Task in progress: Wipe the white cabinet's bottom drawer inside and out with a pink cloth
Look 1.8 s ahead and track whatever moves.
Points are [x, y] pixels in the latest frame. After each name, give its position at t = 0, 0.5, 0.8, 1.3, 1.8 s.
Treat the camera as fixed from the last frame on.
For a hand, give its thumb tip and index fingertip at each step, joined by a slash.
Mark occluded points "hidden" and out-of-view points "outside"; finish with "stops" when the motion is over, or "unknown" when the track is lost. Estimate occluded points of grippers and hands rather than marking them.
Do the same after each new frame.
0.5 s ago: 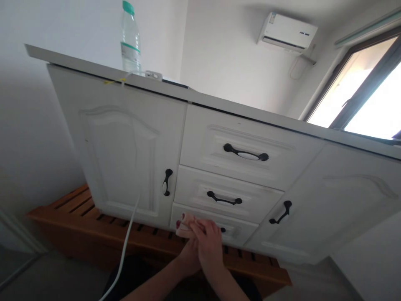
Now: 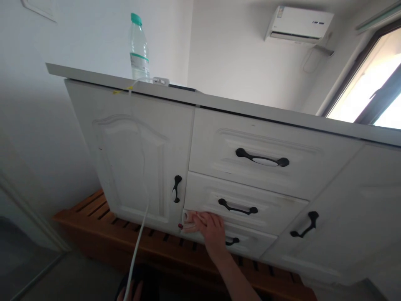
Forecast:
pink cloth: [187, 222] [271, 243] [212, 225] [181, 225] [235, 244]
right hand: [200, 224]/[193, 216] [284, 253]/[275, 240] [225, 230]/[217, 220] [185, 230]/[181, 226] [248, 246]/[237, 235]

